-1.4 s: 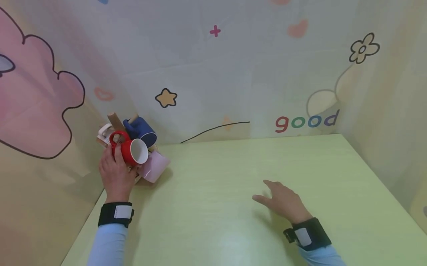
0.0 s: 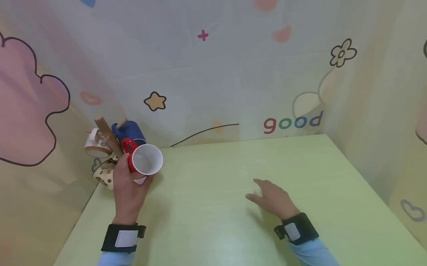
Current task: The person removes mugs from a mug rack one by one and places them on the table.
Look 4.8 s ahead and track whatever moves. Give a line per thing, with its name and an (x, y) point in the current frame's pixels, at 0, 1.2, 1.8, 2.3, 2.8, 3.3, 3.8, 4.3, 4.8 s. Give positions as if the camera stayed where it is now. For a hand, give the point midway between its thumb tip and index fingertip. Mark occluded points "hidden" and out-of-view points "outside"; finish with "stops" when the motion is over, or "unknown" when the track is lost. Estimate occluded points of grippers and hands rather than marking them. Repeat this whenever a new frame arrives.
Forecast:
red mug: (143, 159) (230, 205) (231, 209) (239, 185) (278, 160) (310, 158) (319, 162) stops
left hand: (151, 162) (231, 202) (232, 206) (219, 185) (203, 183) (201, 185) (202, 187) unknown
right hand: (252, 185) (239, 190) (240, 199) (252, 186) (284, 166) (314, 165) (324, 168) stops

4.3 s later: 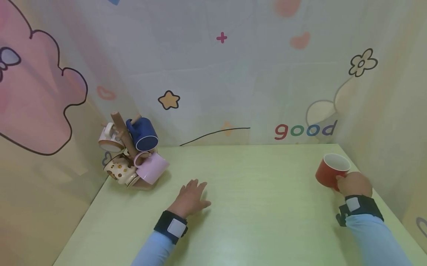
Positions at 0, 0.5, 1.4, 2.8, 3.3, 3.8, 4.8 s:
white ribbed mug: (111, 138) (111, 138) (111, 138) (111, 138) (108, 134) (110, 141) (129, 151)
wooden mug rack: (131, 150) (131, 150) (131, 150) (131, 150) (132, 149) (136, 151) (145, 152)
right hand: (336, 179) (336, 179) (332, 174) (255, 196) unknown

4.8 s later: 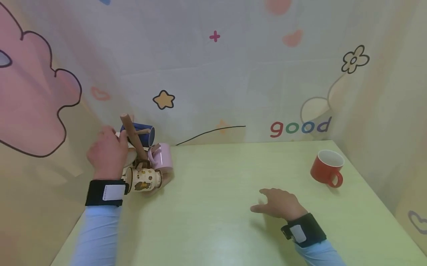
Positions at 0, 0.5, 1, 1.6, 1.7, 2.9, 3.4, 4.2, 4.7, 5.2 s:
white ribbed mug: (125, 151) (125, 151) (121, 152) (111, 151) (108, 151) (129, 133) (166, 139) (207, 164) (226, 180) (236, 186)
left hand: (129, 135) (109, 145) (125, 148) (117, 147) (114, 147) (133, 131) (170, 135) (208, 161) (226, 176) (235, 183)

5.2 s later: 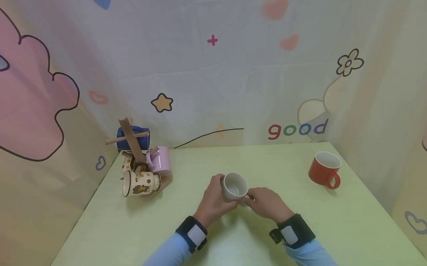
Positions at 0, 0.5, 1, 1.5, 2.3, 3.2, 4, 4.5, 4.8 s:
white ribbed mug: (235, 188) (235, 186) (247, 183) (262, 177) (296, 166) (299, 169) stops
left hand: (233, 185) (233, 183) (222, 181) (207, 195) (206, 197) (207, 199) (206, 199) stops
right hand: (245, 196) (247, 192) (258, 188) (271, 182) (301, 174) (304, 176) (304, 180) (294, 187) (277, 192)

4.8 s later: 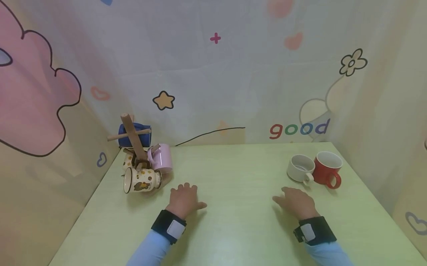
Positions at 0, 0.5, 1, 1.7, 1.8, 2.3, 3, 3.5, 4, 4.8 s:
left hand: (204, 195) (194, 181) (169, 161) (128, 141) (128, 141) (126, 142) (129, 144) (134, 145) (139, 145) (146, 143)
right hand: (278, 191) (265, 193) stops

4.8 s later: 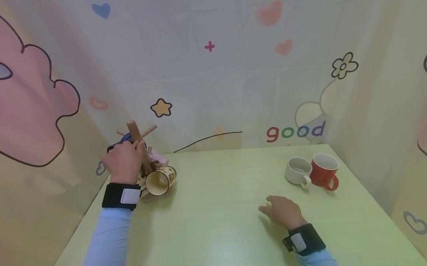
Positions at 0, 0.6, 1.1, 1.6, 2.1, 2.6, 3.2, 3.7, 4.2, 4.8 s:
left hand: (144, 149) (120, 136) (130, 133) (133, 134) (134, 134) (132, 137) (130, 140) (131, 143) (134, 146) (140, 146)

